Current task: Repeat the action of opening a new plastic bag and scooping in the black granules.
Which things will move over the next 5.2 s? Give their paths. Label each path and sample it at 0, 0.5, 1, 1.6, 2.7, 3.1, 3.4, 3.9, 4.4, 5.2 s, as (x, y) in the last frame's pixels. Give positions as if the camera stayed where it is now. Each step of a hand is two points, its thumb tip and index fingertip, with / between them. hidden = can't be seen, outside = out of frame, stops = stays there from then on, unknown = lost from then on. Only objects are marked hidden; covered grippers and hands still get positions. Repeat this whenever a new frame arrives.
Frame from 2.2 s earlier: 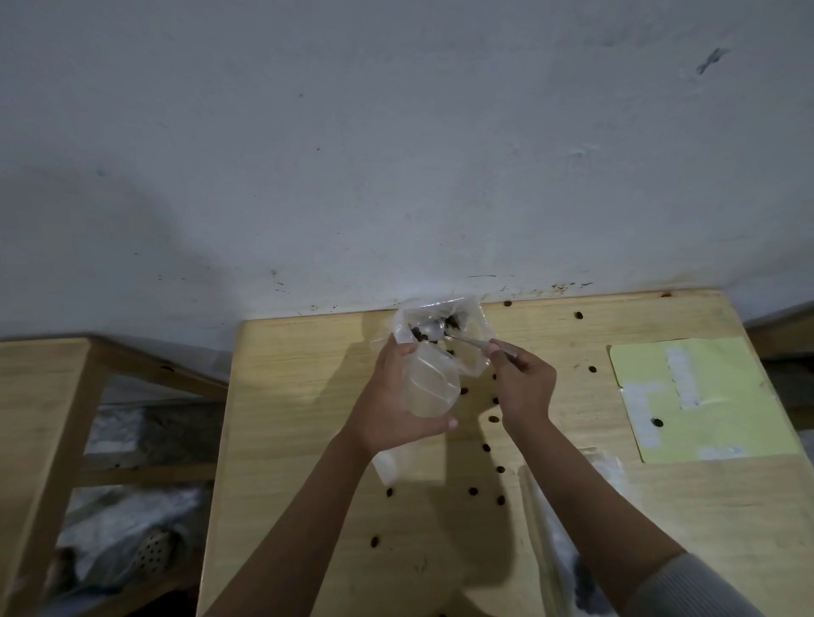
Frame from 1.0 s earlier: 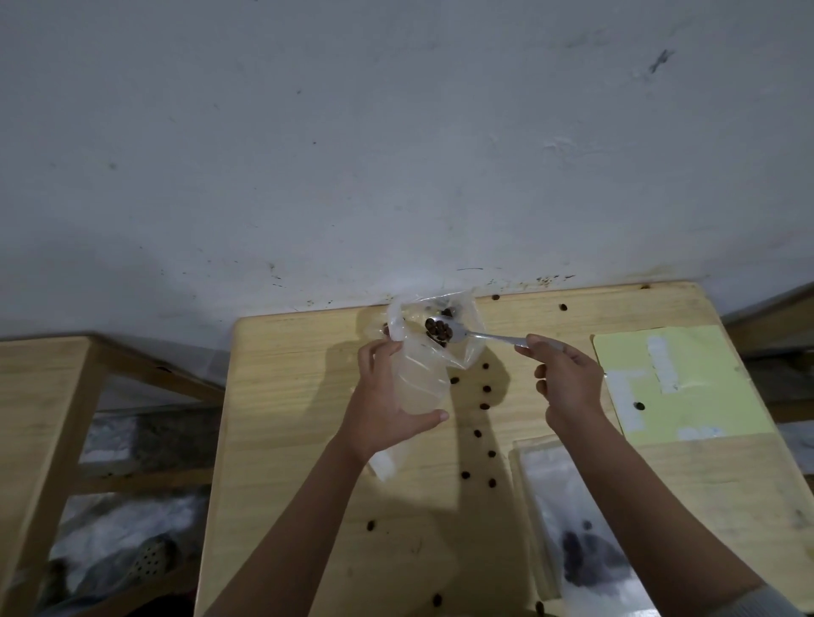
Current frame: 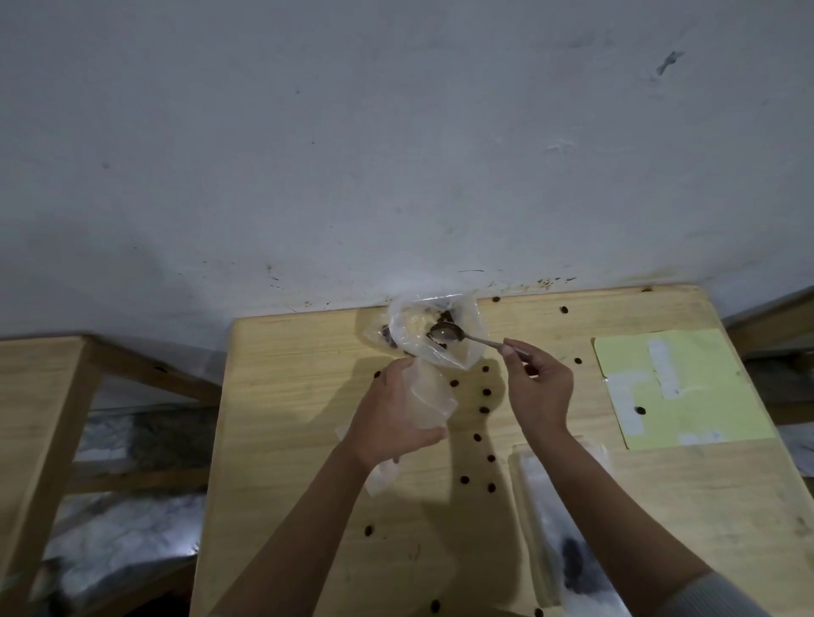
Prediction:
metal spoon: (481, 341) (475, 355) (475, 359) (485, 335) (523, 346) (485, 366) (526, 332) (480, 324) (491, 318) (506, 320)
small clear plastic bag: (415, 407) (425, 404) (428, 407) (422, 404) (416, 397) (416, 392) (424, 389) (433, 379) (430, 377) (443, 383)
wide-open clear plastic bag of black granules: (431, 328) (431, 328) (439, 328) (438, 317) (458, 324) (458, 324) (458, 324) (455, 318) (451, 319) (465, 322)
left hand: (447, 428)/(412, 355) (460, 429)/(428, 355) (467, 432)/(434, 361) (461, 432)/(424, 354) (454, 418)/(407, 343) (458, 403)/(412, 329) (461, 414)/(419, 321) (468, 401)/(425, 317) (466, 396)/(414, 318) (485, 409)/(430, 321)
right hand: (506, 347)/(504, 340) (501, 359)/(494, 357) (501, 360)/(494, 359) (516, 340)/(514, 341) (559, 354)/(557, 352) (513, 367)/(510, 360) (554, 340)/(554, 332) (509, 325)/(504, 321) (504, 322)/(499, 316) (519, 326)/(514, 321)

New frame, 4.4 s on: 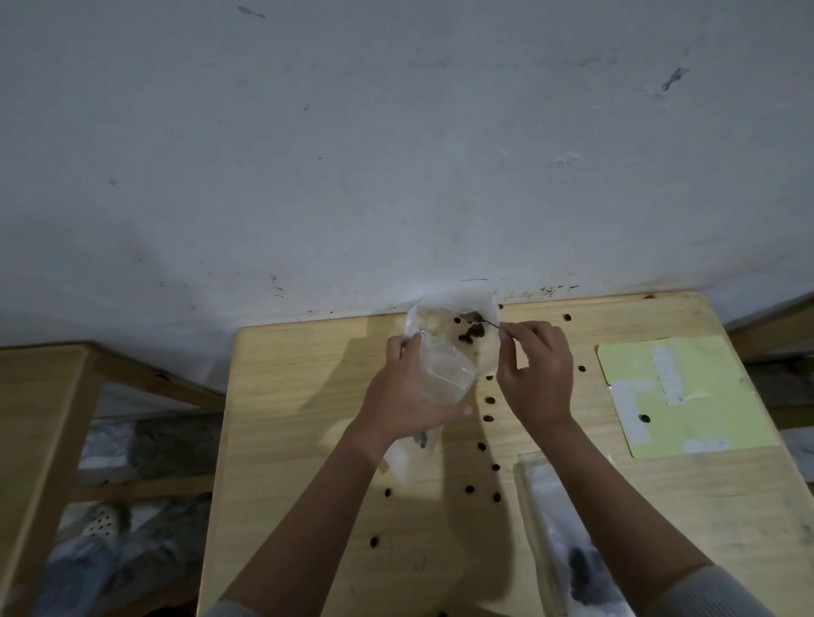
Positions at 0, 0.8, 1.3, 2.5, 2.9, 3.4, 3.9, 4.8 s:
metal spoon: (496, 327) (511, 329) (517, 335) (529, 351) (510, 366) (491, 344) (478, 350) (480, 351)
small clear plastic bag: (435, 387) (449, 393) (450, 396) (444, 400) (441, 399) (439, 398) (435, 403) (422, 402)
wide-open clear plastic bag of black granules: (457, 328) (470, 332) (472, 330) (469, 340) (467, 340) (465, 338) (458, 343) (448, 344)
left hand: (472, 406)/(419, 327) (491, 419)/(434, 330) (490, 419)/(432, 334) (481, 423)/(434, 335) (476, 420)/(431, 333) (475, 419)/(424, 337) (469, 423)/(420, 345) (457, 417)/(408, 340)
right hand: (509, 331)/(504, 325) (524, 335)/(519, 330) (530, 341)/(525, 335) (565, 349)/(564, 351) (547, 352)/(543, 354) (507, 351)/(504, 341) (500, 355)/(496, 350) (508, 358)/(506, 358)

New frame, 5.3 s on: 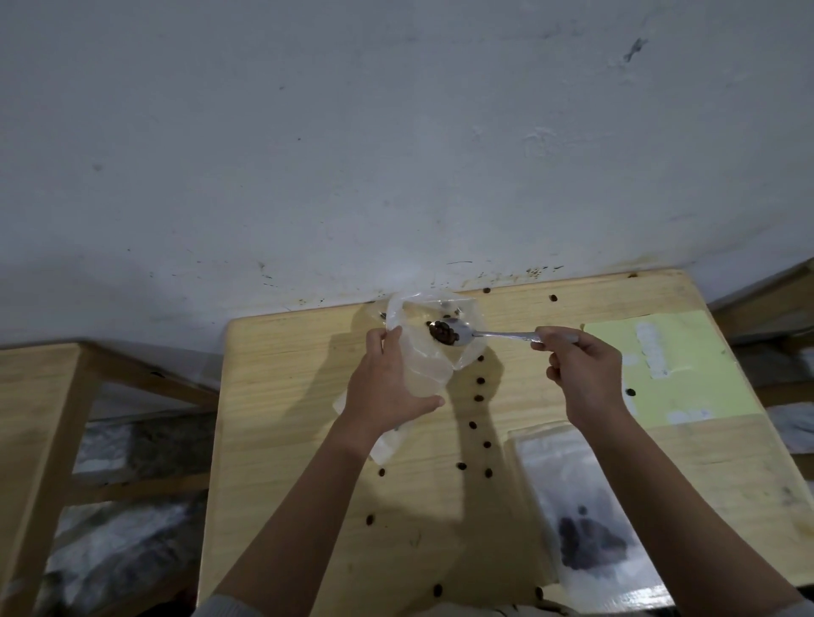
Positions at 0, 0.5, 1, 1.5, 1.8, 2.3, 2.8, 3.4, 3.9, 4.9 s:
metal spoon: (501, 335) (493, 324) (486, 319) (489, 329) (492, 327) (494, 339) (496, 317) (482, 298) (472, 322) (459, 322)
small clear plastic bag: (412, 384) (415, 383) (418, 375) (417, 377) (417, 377) (421, 382) (419, 377) (423, 371) (421, 380) (420, 379)
wide-open clear plastic bag of black granules: (435, 323) (435, 322) (439, 317) (440, 318) (441, 319) (441, 320) (441, 319) (446, 300) (441, 312) (433, 314)
left hand: (446, 398)/(398, 323) (449, 396)/(400, 325) (450, 388)/(402, 320) (448, 392)/(401, 324) (449, 393)/(402, 324) (453, 395)/(406, 327) (452, 392)/(403, 323) (456, 382)/(406, 318) (456, 395)/(404, 327) (455, 399)/(403, 328)
right hand: (544, 335)/(537, 331) (518, 330)/(515, 320) (508, 327)/(506, 322) (522, 327)/(516, 328) (524, 329)/(519, 332) (535, 337)/(529, 338) (516, 326)/(510, 318) (509, 317)/(496, 309) (492, 335)/(484, 327) (480, 330)/(473, 325)

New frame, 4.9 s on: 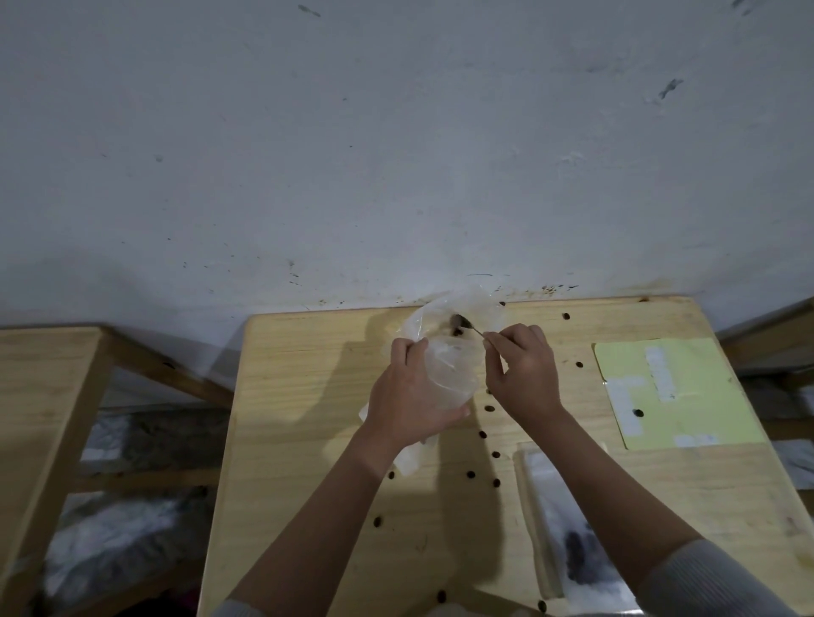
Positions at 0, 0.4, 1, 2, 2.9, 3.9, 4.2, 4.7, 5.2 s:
metal spoon: (478, 332) (482, 328) (504, 319) (511, 341) (514, 327) (504, 335) (511, 328) (498, 334) (506, 333)
small clear plastic bag: (438, 384) (438, 380) (435, 380) (432, 376) (435, 369) stops
left hand: (471, 406)/(423, 333) (472, 400)/(424, 329) (469, 398)/(421, 329) (460, 393)/(420, 323) (466, 387)/(422, 319) (466, 381)/(421, 315) (467, 381)/(423, 314) (471, 377)/(427, 311) (466, 382)/(421, 314)
right hand: (498, 340)/(491, 335) (505, 341)/(493, 338) (522, 325)/(512, 329) (544, 345)/(539, 342) (540, 334)/(535, 327) (537, 337)/(533, 342) (542, 328)/(528, 333) (525, 340)/(516, 338) (541, 339)/(533, 341)

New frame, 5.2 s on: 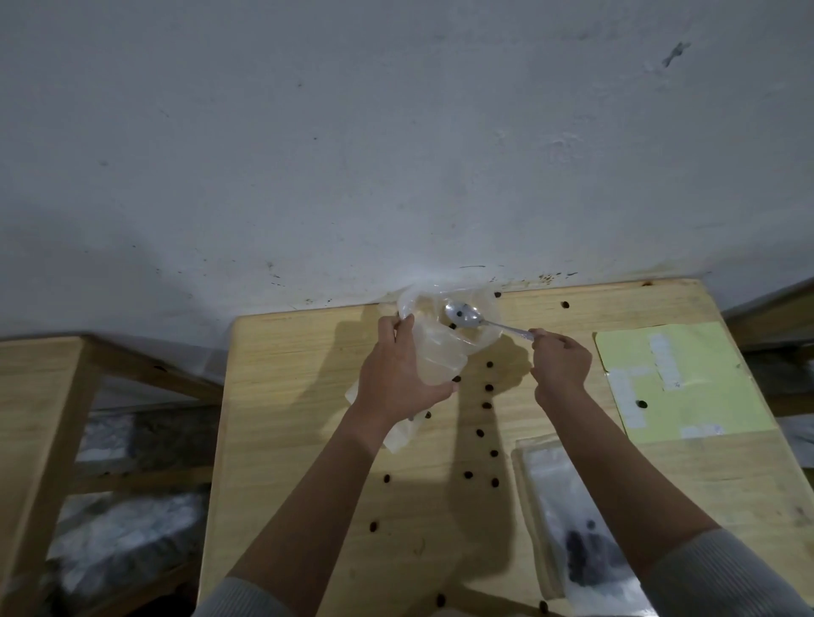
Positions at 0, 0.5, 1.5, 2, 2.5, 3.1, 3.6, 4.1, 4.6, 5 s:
metal spoon: (501, 327) (502, 327) (498, 326) (496, 335) (504, 333) (483, 332) (461, 350) (447, 343) (444, 342) (451, 336)
small clear plastic bag: (426, 366) (424, 366) (420, 381) (425, 381) (424, 383) (424, 388) (421, 397) (412, 404) (408, 396) (408, 396)
wide-open clear plastic bag of black granules: (450, 315) (450, 315) (451, 327) (456, 328) (453, 329) (454, 330) (450, 332) (438, 327) stops
left hand: (459, 382)/(411, 311) (456, 388)/(410, 310) (446, 404)/(414, 339) (451, 402)/(418, 340) (448, 404)/(416, 342) (450, 409)/(416, 349) (449, 414)/(415, 361) (443, 424)/(412, 361) (438, 406)/(414, 345) (441, 404)/(404, 346)
right hand: (538, 332)/(530, 334) (539, 326)/(535, 331) (526, 324)/(520, 324) (523, 320)/(516, 332) (542, 321)/(533, 326) (516, 322)/(507, 326) (487, 347)/(479, 349) (470, 340)/(465, 344) (464, 337)/(460, 341) (480, 333)/(471, 341)

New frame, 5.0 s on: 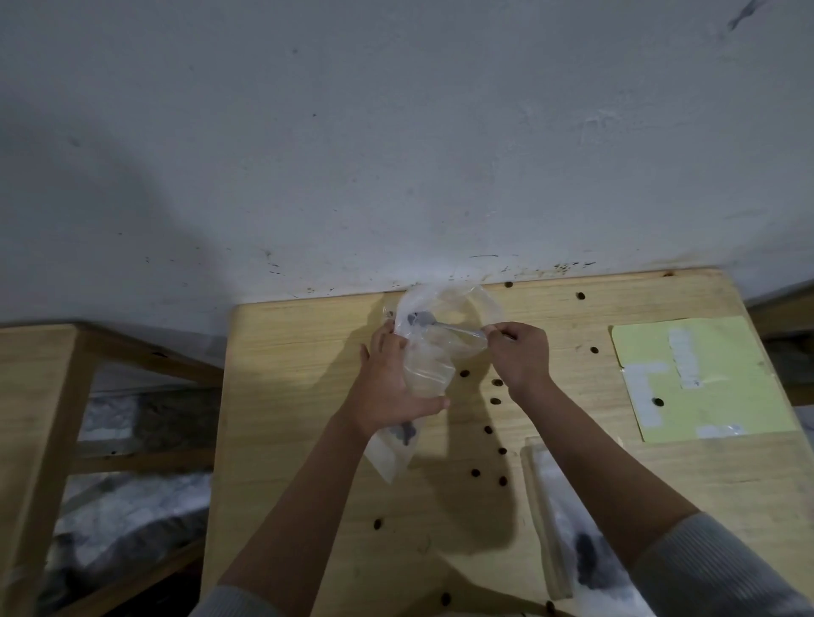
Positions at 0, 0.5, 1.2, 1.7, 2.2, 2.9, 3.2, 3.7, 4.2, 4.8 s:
metal spoon: (460, 329) (485, 327) (500, 326) (470, 318) (466, 331) (469, 327) (472, 323) (476, 315) (495, 318) (491, 330)
small clear plastic bag: (415, 392) (412, 388) (416, 380) (413, 376) (421, 372) (423, 371) (422, 372) (420, 371) (416, 361) (421, 364)
left hand: (450, 401)/(411, 339) (448, 395)/(401, 332) (446, 395)/(406, 323) (438, 390)/(402, 326) (448, 385)/(417, 330) (453, 383)/(417, 325) (448, 383)/(416, 326) (449, 388)/(411, 327) (443, 384)/(403, 318) (455, 382)/(414, 309)
right hand: (491, 326)/(481, 334) (525, 325)/(514, 332) (551, 329)/(540, 328) (496, 326)/(488, 324) (496, 333)/(489, 337) (490, 322)/(485, 327) (493, 320)/(484, 326) (516, 319)/(500, 320) (540, 319)/(525, 324) (536, 319)/(527, 322)

